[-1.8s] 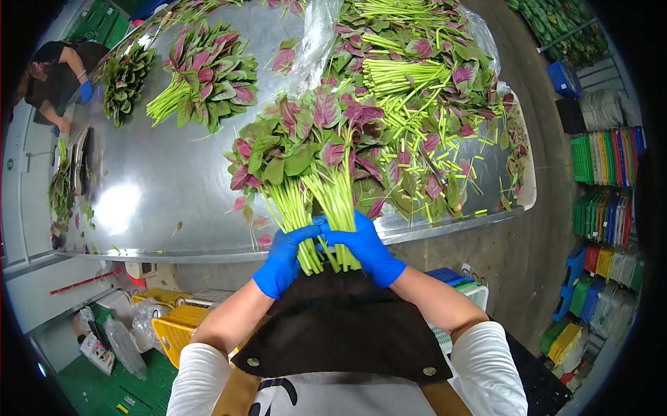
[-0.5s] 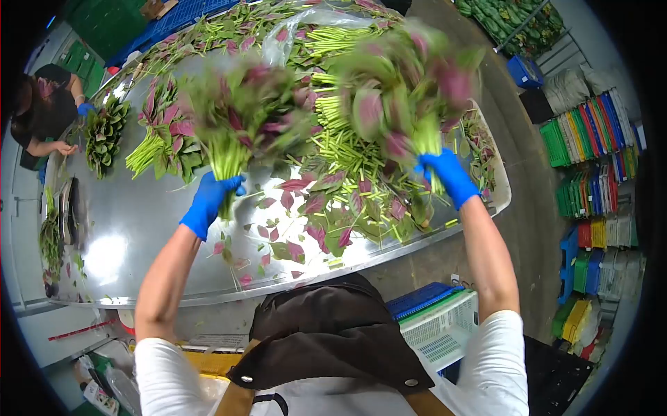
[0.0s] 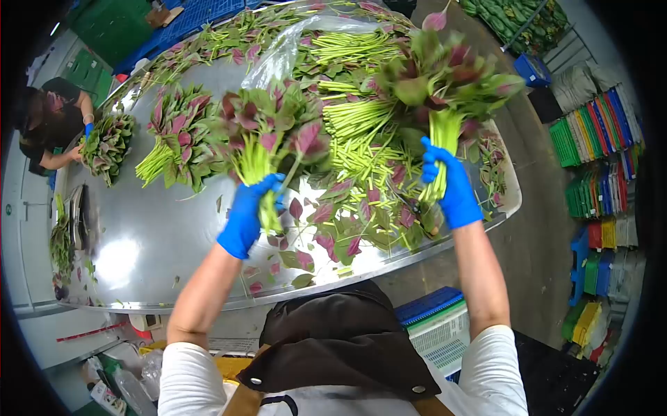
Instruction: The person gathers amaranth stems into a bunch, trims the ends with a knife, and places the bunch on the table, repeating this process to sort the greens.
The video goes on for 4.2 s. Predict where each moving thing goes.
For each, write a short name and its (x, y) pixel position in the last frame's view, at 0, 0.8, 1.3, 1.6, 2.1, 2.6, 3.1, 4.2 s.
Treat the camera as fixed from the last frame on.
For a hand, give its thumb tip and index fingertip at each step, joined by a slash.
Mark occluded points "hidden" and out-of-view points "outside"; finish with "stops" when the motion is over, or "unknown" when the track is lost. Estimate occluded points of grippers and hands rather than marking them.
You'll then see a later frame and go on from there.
bunch of amaranth: (349, 130) (332, 153) (322, 144) (343, 129) (330, 128) (303, 184) (302, 190) (231, 136)
left hand: (272, 177)/(279, 178) (262, 211)/(263, 200) (196, 171)/(192, 168) (192, 137)/(195, 135) (258, 171)/(260, 176) (305, 237)/(313, 230) (316, 252)/(318, 234) (229, 192)/(230, 171)
right hand: (433, 149)/(423, 139) (429, 186)/(430, 172) (468, 156)/(466, 153) (492, 122)/(485, 119) (417, 132)/(409, 134) (310, 231)/(310, 227) (327, 231)/(321, 234) (471, 135)/(457, 129)

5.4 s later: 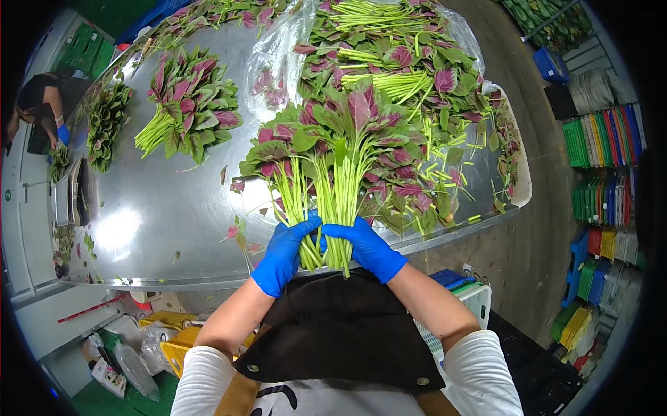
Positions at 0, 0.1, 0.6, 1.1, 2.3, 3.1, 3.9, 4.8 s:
bunch of amaranth: (328, 172) (329, 171) (353, 127) (353, 106) (307, 169) (317, 160) (291, 173) (312, 172)
left hand: (314, 221)/(315, 213) (315, 222)/(316, 214) (276, 184)/(290, 195) (220, 154)/(237, 150) (305, 211)/(325, 198) (335, 217)/(334, 210) (308, 232)/(317, 199) (224, 240)/(273, 204)
right hand: (326, 228)/(319, 218) (324, 232)/(318, 219) (384, 197)/(382, 189) (466, 122)/(457, 118) (314, 232)/(327, 187) (290, 197)/(287, 191) (377, 239)/(364, 233) (312, 246)/(305, 234)

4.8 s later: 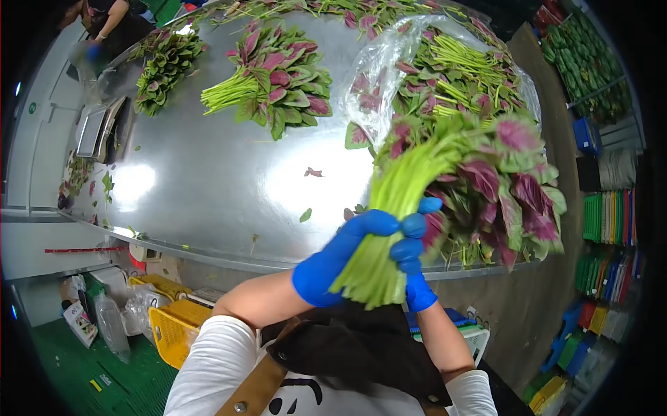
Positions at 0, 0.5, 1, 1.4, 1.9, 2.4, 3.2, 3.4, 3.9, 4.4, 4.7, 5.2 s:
bunch of amaranth: (443, 182) (127, 217) (136, 209) (193, 129) (240, 170) (212, 152) stops
bunch of amaranth: (491, 132) (491, 132) (491, 132) (491, 132) (491, 132) (491, 132) (491, 132) (491, 132) (491, 132) (500, 128) (498, 129) (518, 100)
left hand: (393, 220)/(432, 199) (146, 248)/(145, 214) (139, 234)/(145, 203) (178, 182)/(177, 172) (190, 175)/(194, 167) (166, 149)/(171, 142) (173, 150)/(178, 119) (244, 170)/(260, 146) (460, 171)/(473, 159) (484, 170)/(490, 158) (476, 181)/(483, 170) (495, 158)/(484, 137)
right hand: (380, 251)/(375, 238) (267, 165)/(254, 146) (327, 211)/(318, 205) (370, 211)/(370, 204) (368, 207)/(368, 202) (393, 186)/(391, 179) (352, 212)/(344, 189) (386, 230)/(379, 214) (508, 159)/(503, 141) (491, 138)/(483, 115) (493, 142)/(484, 123) (510, 118)/(510, 97)

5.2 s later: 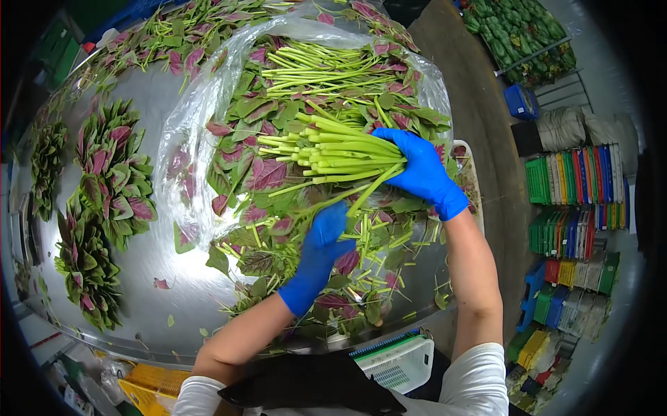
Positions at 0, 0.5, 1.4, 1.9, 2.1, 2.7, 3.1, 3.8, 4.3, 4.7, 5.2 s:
bunch of amaranth: (375, 161) (351, 181) (451, 133) (504, 253) (475, 285) (336, 355) (340, 323) (393, 354) (355, 345) (330, 350) (233, 316)
single leafy amaranth stem: hidden hidden hidden (594, 135) (565, 149) outside (78, 297) (186, 326) hidden hidden hidden
left hand: (351, 242)/(338, 206) (331, 219)/(330, 206) (328, 162)/(324, 127) (332, 172)/(329, 129) (383, 254)/(408, 231) (297, 415)/outside unknown
right hand: (377, 173)/(377, 136) (348, 194)/(338, 157) (441, 148)/(452, 130) (536, 235)/(529, 206) (503, 276)/(498, 242) (311, 380)/(310, 341) (338, 330)/(345, 298) (411, 362)/(415, 324) (364, 362)/(377, 326) (316, 369)/(323, 335) (208, 324)/(214, 292)

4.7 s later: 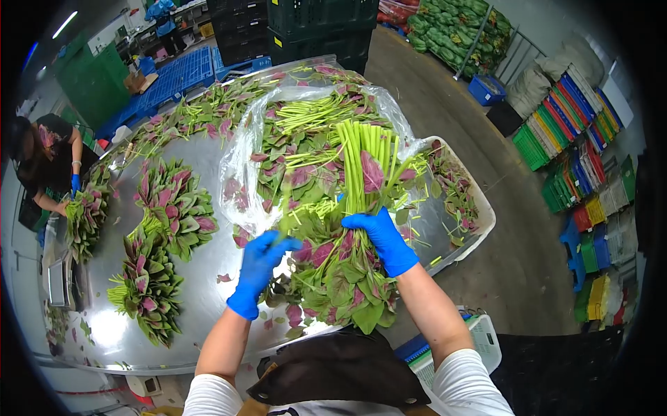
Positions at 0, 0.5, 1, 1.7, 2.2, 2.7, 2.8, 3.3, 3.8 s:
bunch of amaranth: (356, 231) (287, 252) (266, 261) (273, 270) (277, 274) (286, 282) (286, 284) (279, 294) (242, 266)
knife with wooden handle: hidden hidden hidden (385, 250) (349, 236) (305, 255) (307, 255) (376, 268) (321, 241)
left hand: (290, 243)/(293, 243) (254, 224)/(262, 213) (255, 233)/(253, 220) (282, 262)/(289, 241) (291, 265)/(297, 244) (298, 278)/(303, 258) (298, 279)/(304, 259) (295, 274)/(297, 253) (305, 259)/(309, 242)
right hand: (344, 220)/(343, 200) (271, 248)/(274, 229) (257, 267)/(260, 229) (387, 256)/(391, 248) (362, 244)/(357, 226) (318, 268)/(324, 256) (319, 268)/(326, 258) (375, 275)/(379, 270) (340, 257)/(346, 247)

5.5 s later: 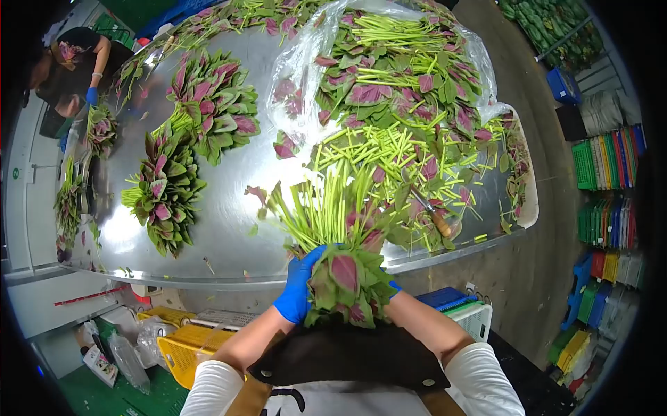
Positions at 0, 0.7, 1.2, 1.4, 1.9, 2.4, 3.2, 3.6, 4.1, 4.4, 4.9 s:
bunch of amaranth: (339, 250) (354, 228) (350, 235) (338, 239) (293, 274) (321, 294) (335, 292) (332, 290) (320, 287) (332, 282) (319, 280)
left hand: (326, 261)/(327, 247) (340, 240)/(343, 229) (336, 235)/(344, 229) (324, 229)/(332, 221) (266, 294)/(275, 261) (303, 315)/(305, 277) (316, 319)/(327, 272) (311, 310)/(320, 267) (307, 305)/(316, 267) (305, 304)/(312, 269) (296, 297)/(296, 265)
right hand: (352, 246)/(337, 248) (365, 240)/(343, 236) (357, 238)/(340, 237) (344, 227)/(327, 230) (327, 307)/(302, 286) (362, 247)/(349, 232) (390, 179)/(379, 170) (336, 238)/(336, 236) (351, 269)/(342, 255) (413, 200)/(411, 194) (352, 282)/(333, 240)

